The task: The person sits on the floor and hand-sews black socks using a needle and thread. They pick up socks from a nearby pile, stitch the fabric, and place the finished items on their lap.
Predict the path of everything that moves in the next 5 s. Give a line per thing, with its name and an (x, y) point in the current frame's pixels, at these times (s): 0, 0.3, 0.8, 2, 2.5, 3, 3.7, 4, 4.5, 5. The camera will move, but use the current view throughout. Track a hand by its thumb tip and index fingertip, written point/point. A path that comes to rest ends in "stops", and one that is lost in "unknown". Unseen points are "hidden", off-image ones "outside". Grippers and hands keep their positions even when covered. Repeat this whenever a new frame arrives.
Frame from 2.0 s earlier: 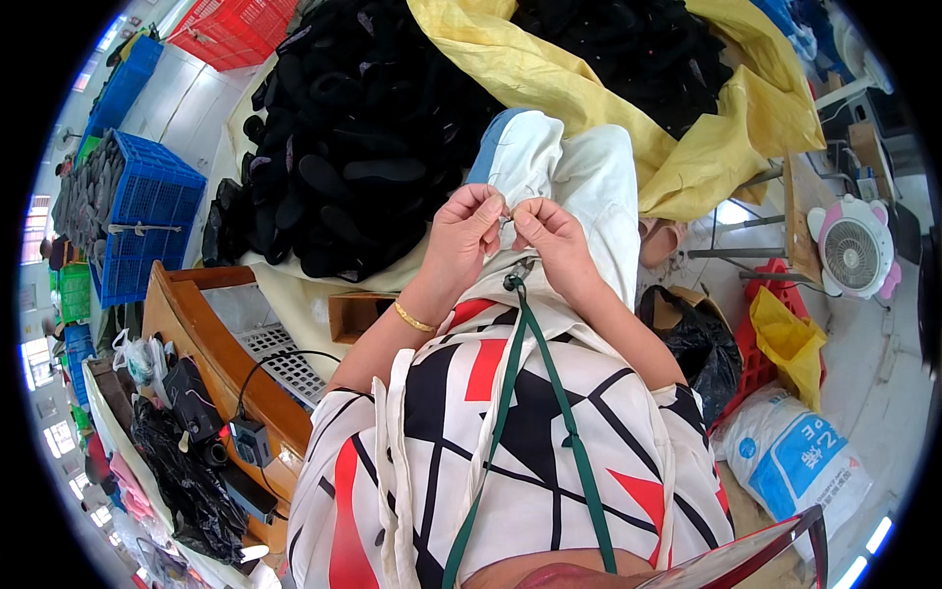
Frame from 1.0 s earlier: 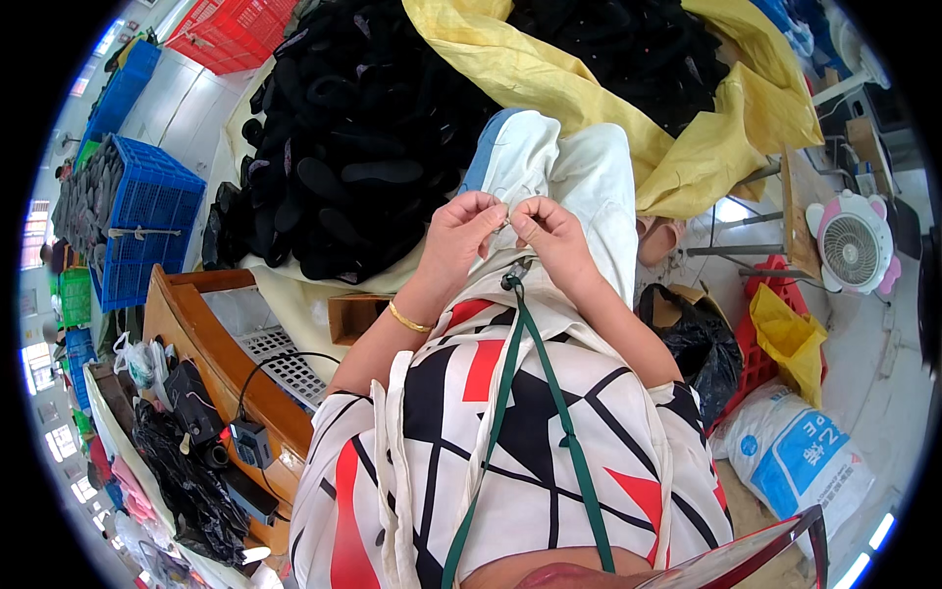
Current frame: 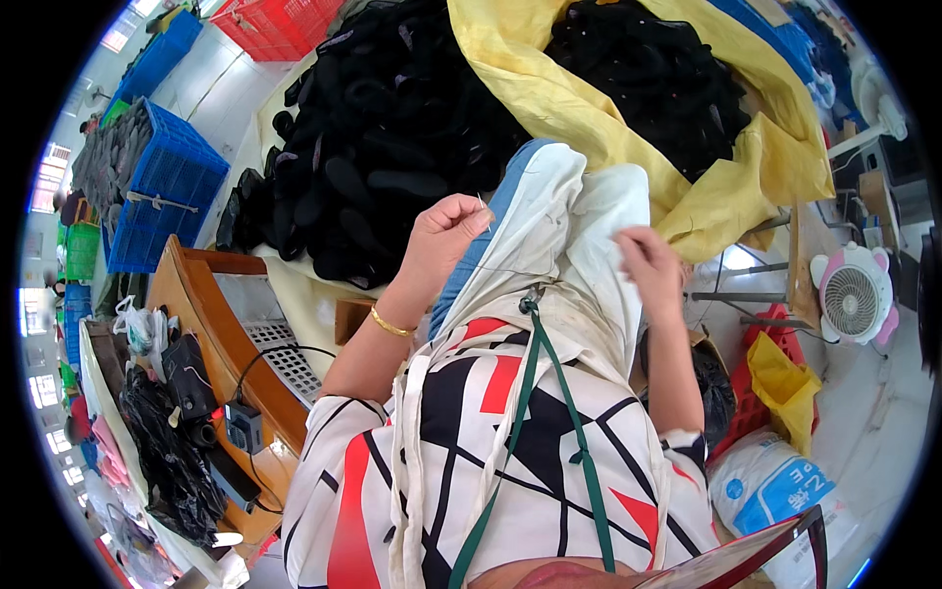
sewing needle with black thread: (486, 211) (478, 203) (388, 222) (532, 128) (643, 131) (705, 196) (669, 262) (665, 271) (683, 279) (680, 292)
left hand: (487, 214)/(491, 216) (474, 209)/(483, 206) (313, 237)/(307, 249) (416, 221)/(415, 235) (462, 158)/(460, 165) (523, 163)/(526, 170) (525, 213)/(519, 222) (526, 219)/(523, 228) (558, 220)/(553, 228) (560, 229)/(553, 236)
right hand: (618, 242)/(614, 235) (477, 220)/(475, 228) (461, 194)/(468, 200) outside unknown

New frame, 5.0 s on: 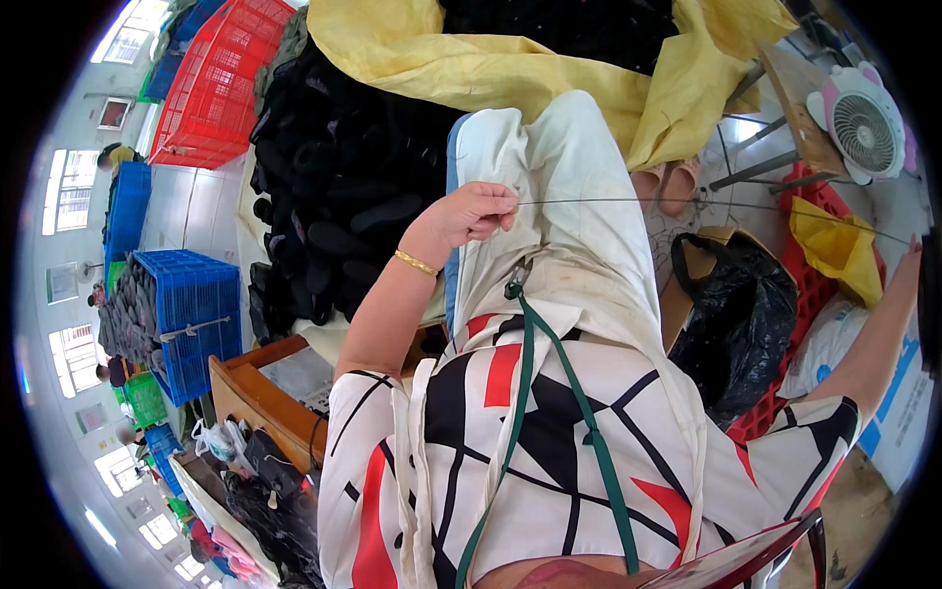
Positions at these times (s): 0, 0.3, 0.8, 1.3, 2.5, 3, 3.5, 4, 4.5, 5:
sewing needle with black thread: (677, 200) (672, 203) (537, 200) (539, 202) (522, 192) (517, 218) (520, 224) (513, 223) (518, 214) (502, 223)
small metal thread snips: (521, 272) (521, 272) (521, 272) (538, 246) (548, 262) (530, 265) stops
left hand: (512, 201)/(509, 210) (502, 204)/(502, 213) (493, 191)/(498, 195) (480, 188)/(484, 192) (485, 199)/(493, 205) (490, 211)/(488, 215) (504, 225)/(502, 229) (495, 251)/(499, 241) (481, 241)/(473, 230) (486, 218)/(489, 226)
right hand: (915, 245)/(913, 242) (910, 230)/(910, 226) (557, 238)/(581, 233) (544, 264)/(546, 256) (519, 243)/(526, 223) (549, 226)/(565, 235) (524, 232)/(524, 221) (531, 224)/(533, 226) (534, 218)/(535, 220) (518, 229)/(522, 226)

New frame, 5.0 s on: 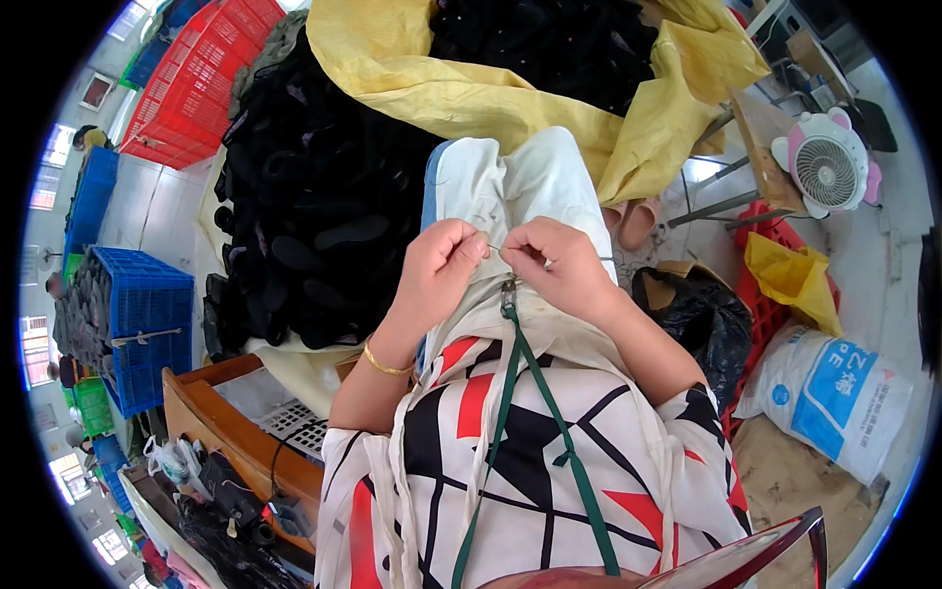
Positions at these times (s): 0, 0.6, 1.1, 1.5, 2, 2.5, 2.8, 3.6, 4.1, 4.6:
sewing needle with black thread: (495, 247) (499, 258) (493, 258) (495, 251) (508, 218) (545, 235) (552, 247) (484, 256) (541, 224) (501, 240)
left hand: (481, 241)/(481, 250) (487, 265)/(494, 278) (496, 272)/(481, 277) (487, 262)/(470, 266) (446, 252)/(435, 252) (384, 209)/(388, 217) (310, 244)/(312, 255) (367, 190)/(354, 205) (535, 215)/(540, 218) (461, 197)/(454, 212)
right hand: (509, 255)/(513, 252) (509, 244)/(517, 244) (509, 244)/(516, 244) (509, 246)/(517, 248) (552, 207)/(558, 214) (674, 192)/(664, 194) (753, 251)/(747, 255) (603, 229)/(611, 225) (540, 230)/(554, 202) (659, 313)/(659, 309)

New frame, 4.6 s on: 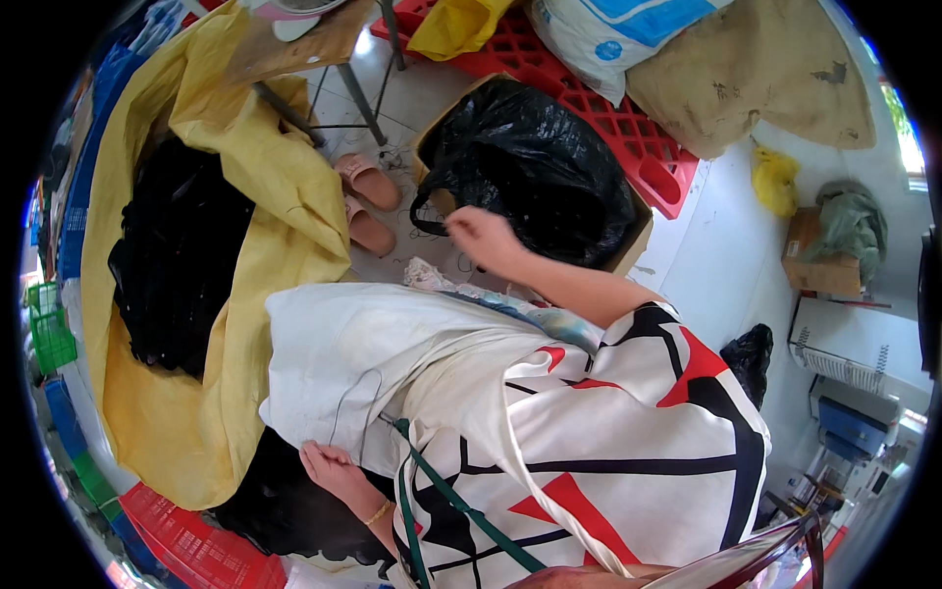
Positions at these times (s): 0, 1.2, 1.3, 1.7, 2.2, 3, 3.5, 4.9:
sewing needle with black thread: (353, 405) (353, 403) (354, 401) (359, 403) (342, 437) (331, 451) (324, 355) (344, 399)
bunch of small black bows: hidden (559, 213) (562, 211) (544, 208) (377, 349) (313, 415) stops
left hand: (313, 442)/(326, 449) (325, 425)/(331, 429) (324, 423)/(330, 426) (331, 428)/(336, 429) (291, 506)/(303, 510) (327, 460)/(309, 443) (313, 450)/(318, 453) (346, 404)/(348, 400)
right hand: (456, 237)/(452, 232) (550, 198)/(549, 200) (554, 190)/(551, 195) (538, 188)/(530, 187) (367, 339)/(341, 317) (335, 444)/(333, 438) (383, 103)/(385, 109) (335, 387)/(345, 386)

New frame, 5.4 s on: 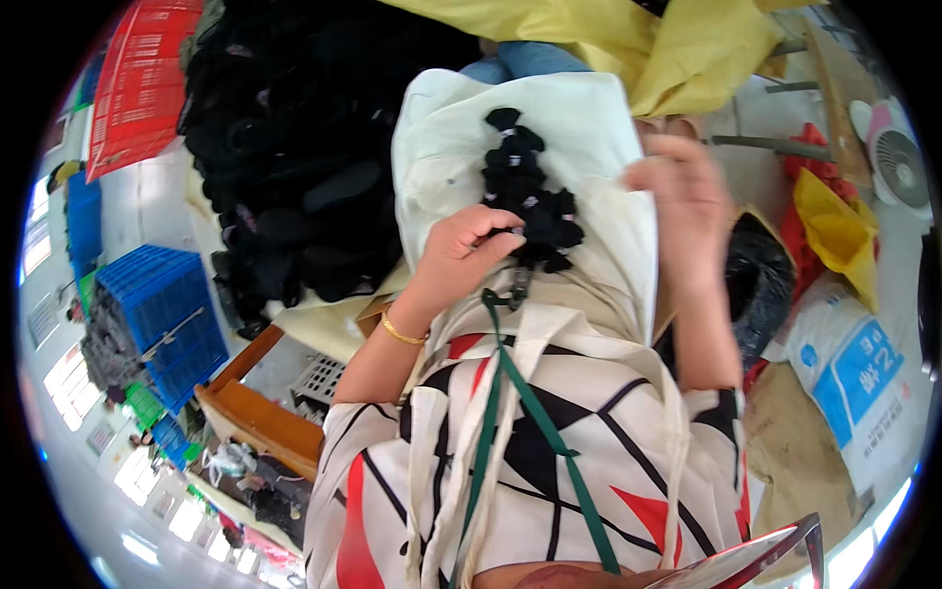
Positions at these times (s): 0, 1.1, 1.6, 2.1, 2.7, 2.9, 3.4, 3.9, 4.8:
sewing needle with black thread: (518, 231) (506, 238) hidden hidden (530, 260) stops
small black bow with silver band: (524, 236) (520, 238) (518, 237) (517, 239) (531, 266) (531, 266) (528, 272) (534, 275) (526, 264)
left hand: (513, 243)/(517, 229) (502, 250)/(504, 227) (503, 251)/(505, 229) (501, 251)/(504, 227) (510, 269)/(513, 250) (509, 269)/(513, 250) (514, 276)/(513, 258) (520, 282)/(519, 262) (523, 276)/(521, 263)

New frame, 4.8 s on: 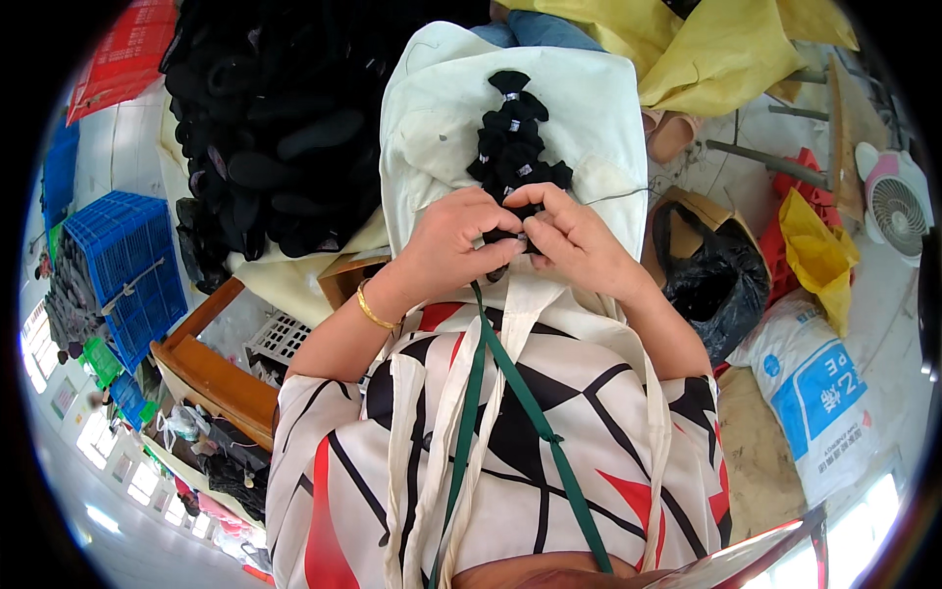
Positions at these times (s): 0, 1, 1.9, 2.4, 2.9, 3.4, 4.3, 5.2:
sewing needle with black thread: (523, 233) (639, 220) hidden hidden hidden (599, 166) (585, 181) (584, 180)
small black bow with silver band: (515, 234) (384, 131) (595, 151) (599, 149) (586, 160) (496, 180) (454, 209) (455, 213)
black sock-style slipper: hidden hidden (311, 168) (327, 133) (402, 216) (430, 184) stops
left hand: (511, 247)/(510, 232) (364, 140)/(359, 132) (390, 110)/(392, 102) (320, 117)/(312, 110) (439, 236)/(412, 227) (444, 201)/(440, 182) (448, 175)/(444, 181) (446, 178)/(447, 185)
right hand: (527, 229)/(518, 203) (822, 348)/(814, 356) (588, 139)/(587, 135) (597, 136)/(596, 138) (580, 147)/(579, 147) (504, 182)/(504, 174) (479, 195)/(477, 196) (477, 192)/(479, 186)

